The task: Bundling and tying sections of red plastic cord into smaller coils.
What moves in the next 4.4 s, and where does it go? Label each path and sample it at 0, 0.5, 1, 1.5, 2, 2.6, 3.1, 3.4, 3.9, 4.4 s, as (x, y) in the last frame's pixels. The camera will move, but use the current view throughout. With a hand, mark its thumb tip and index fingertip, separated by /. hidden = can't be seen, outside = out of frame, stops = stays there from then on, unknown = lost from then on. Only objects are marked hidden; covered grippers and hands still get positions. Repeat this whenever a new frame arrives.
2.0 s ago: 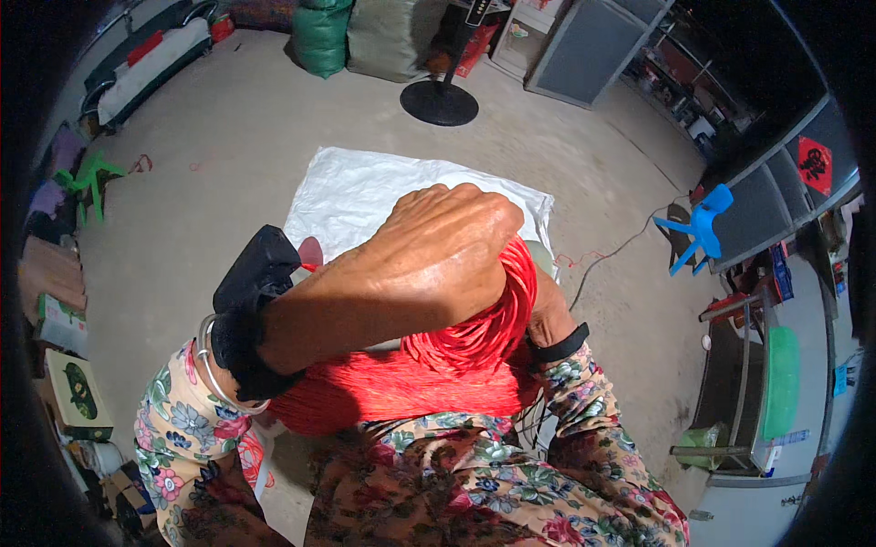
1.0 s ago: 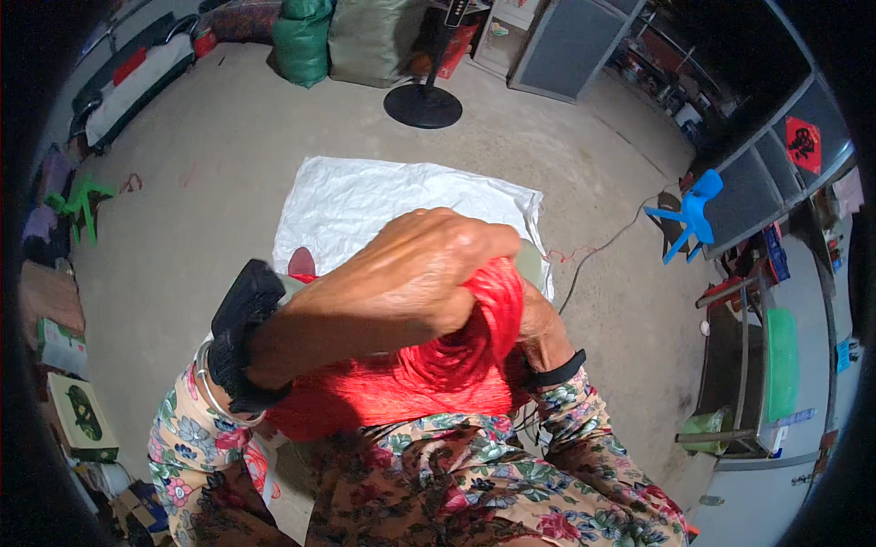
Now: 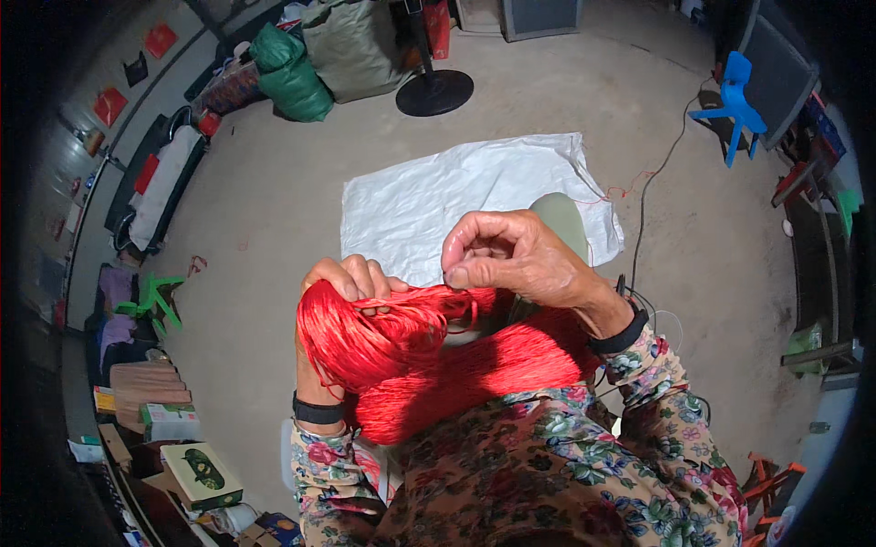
small coil of red plastic cord: (370, 335) (367, 331) (346, 303) (341, 287) (330, 329) (279, 326) (279, 353) (278, 344) (277, 360) (309, 348)
left hand: (356, 287)/(352, 300) (340, 285)/(337, 299) (323, 261)/(336, 256) (316, 248)/(322, 237) (291, 281)/(291, 294) (252, 283)/(242, 280) (236, 311)/(232, 316) (232, 309)/(229, 311) (242, 332)/(244, 335) (337, 330)/(344, 310)
right hand: (453, 282)/(450, 268) (448, 264)/(437, 239) (408, 280)/(409, 277) (398, 244)/(400, 253) (397, 285)/(383, 271) (358, 419)/(323, 389) (397, 375)/(363, 337) (378, 391)/(338, 370) (386, 393)/(355, 368) (360, 352)/(362, 346)

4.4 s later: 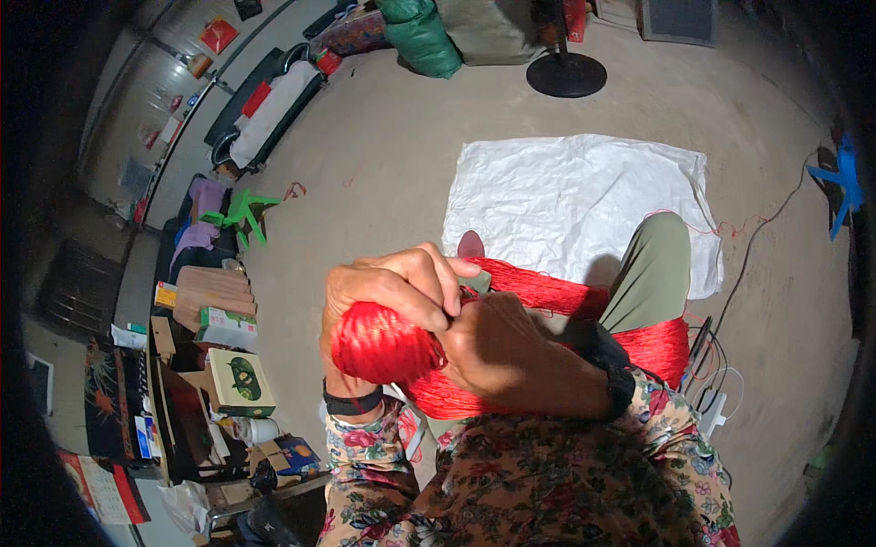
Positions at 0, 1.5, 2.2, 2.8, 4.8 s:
small coil of red plastic cord: (385, 342) (402, 199) (413, 195) (403, 192) (334, 205)
left hand: (417, 349)/(431, 322) (394, 169)/(393, 167) (416, 168)/(411, 161) (392, 151)/(394, 138) (336, 168)/(332, 161)
right hand: (437, 352)/(441, 344) (554, 244)/(545, 234) (541, 255)/(530, 248) (507, 267)/(494, 251) (486, 204)/(479, 183)

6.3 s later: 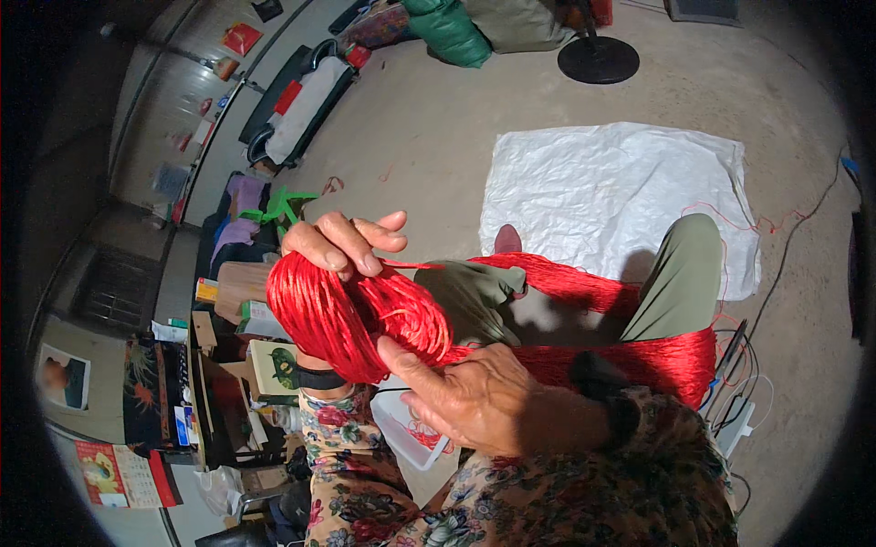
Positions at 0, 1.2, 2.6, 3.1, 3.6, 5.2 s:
small coil of red plastic cord: (356, 315) (361, 341) (345, 370) (351, 378) (352, 389) (367, 388)
left hand: (335, 287)/(339, 262) (336, 304)/(342, 311) (322, 362)/(319, 343) (327, 377)/(319, 350) (339, 362)/(342, 358) (360, 353)/(351, 360)
right hand: (411, 409)/(386, 348) (440, 314)/(446, 310) (401, 425)/(381, 389) (431, 439)/(392, 402) (418, 378)/(444, 375) (406, 378)/(403, 371)

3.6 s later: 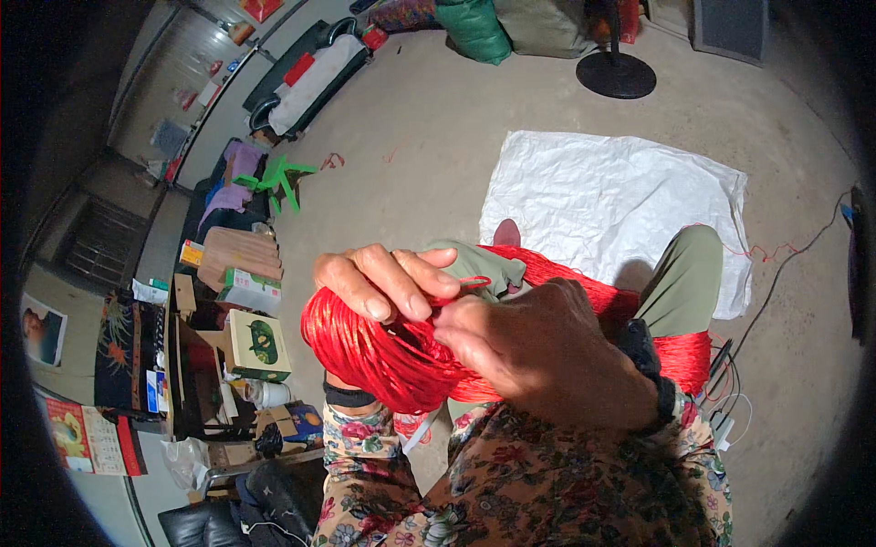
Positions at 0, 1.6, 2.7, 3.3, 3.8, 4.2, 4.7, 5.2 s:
small coil of red plastic cord: (381, 351) (387, 356) (411, 352) (408, 347) (407, 348) (401, 350) (395, 350) (402, 350)
left hand: (374, 318)/(375, 315) (385, 316)/(375, 322) (407, 320)/(400, 318) (414, 305)/(406, 304) (400, 321)/(389, 318) (380, 324)/(380, 329) (379, 335)/(374, 333) (387, 328)/(386, 320)
right hand: (454, 345)/(479, 345) (433, 347)/(428, 340) (449, 330)/(448, 319) (460, 325)/(456, 316) (485, 324)/(471, 314) (490, 342)/(483, 334) (484, 339)/(478, 330) (442, 412)/(430, 387)

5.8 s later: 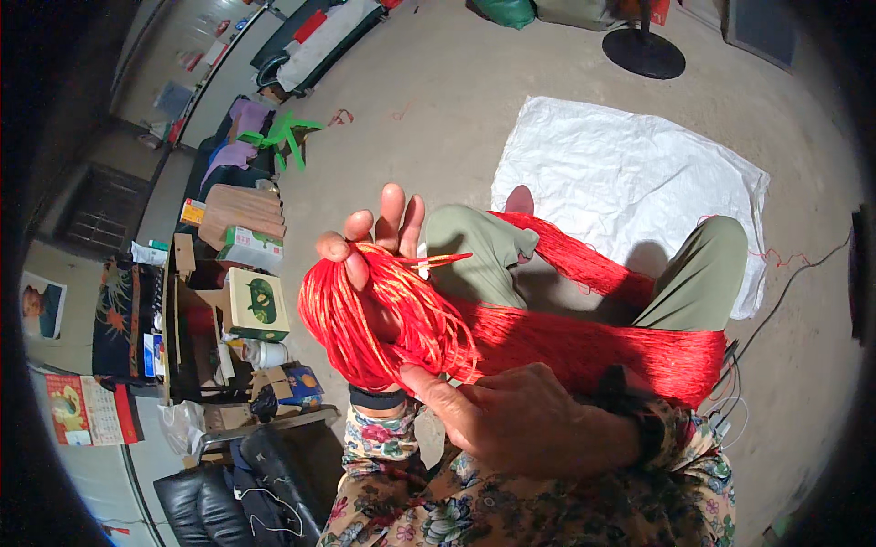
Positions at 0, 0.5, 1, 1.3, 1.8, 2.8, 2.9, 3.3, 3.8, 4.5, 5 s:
small coil of red plastic cord: (383, 315) (374, 331) (382, 335) (390, 320) (377, 327) (384, 331) (381, 331) (381, 327) (394, 254) (389, 218) (384, 197)
left hand: (345, 271)/(340, 264) (344, 292)/(334, 289) (387, 313)/(376, 303) (367, 278)/(354, 271) (349, 292)/(340, 289) (355, 295)/(350, 288) (351, 294)/(346, 286) (361, 280)/(349, 273) (375, 203)/(386, 175) (356, 174)/(374, 161) (348, 157)/(355, 153)
right hand: (458, 421)/(412, 370) (462, 422)/(413, 390) (435, 379)/(423, 360) (434, 395)/(429, 366) (437, 401)/(437, 368) (495, 237)/(480, 250) (499, 229)/(477, 252) (509, 223)/(490, 247) (513, 223)/(504, 246) (509, 240)/(508, 263) (505, 250)/(505, 272)

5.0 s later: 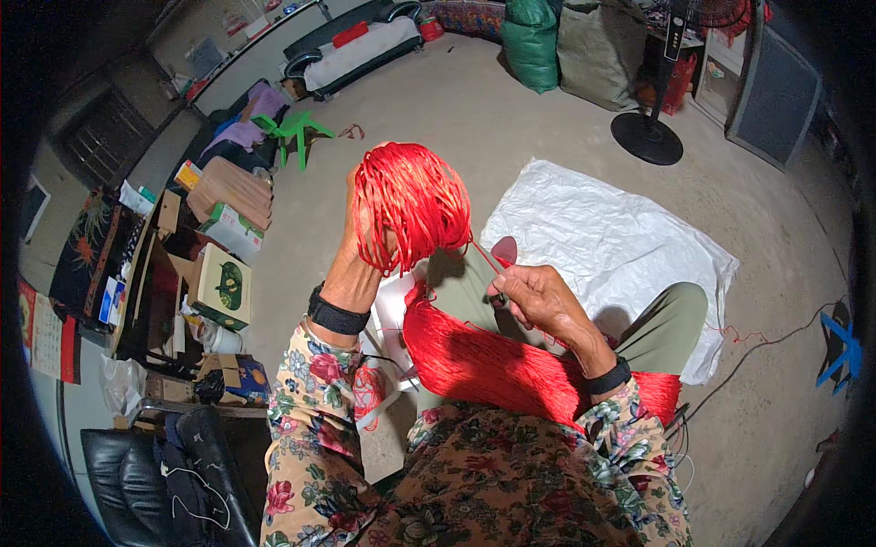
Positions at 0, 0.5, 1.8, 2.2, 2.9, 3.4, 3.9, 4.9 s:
small coil of red plastic cord: (412, 205) (429, 203) (396, 245) (411, 264) (402, 266) (403, 262) (406, 296) (510, 326)
left hand: (393, 161)/(401, 160) (426, 157)/(430, 156) (380, 202)/(374, 195) (396, 220)/(398, 220) (398, 234)/(412, 203) (381, 219)/(386, 221) (418, 258)/(437, 259) (520, 283)/(534, 247)
right hand: (501, 277)/(495, 298) (506, 278)/(499, 296) (616, 219)/(570, 234) (630, 160)/(579, 188) (668, 154)/(615, 176) (726, 200)/(684, 195) (627, 296)/(627, 304) (514, 316)/(525, 259)

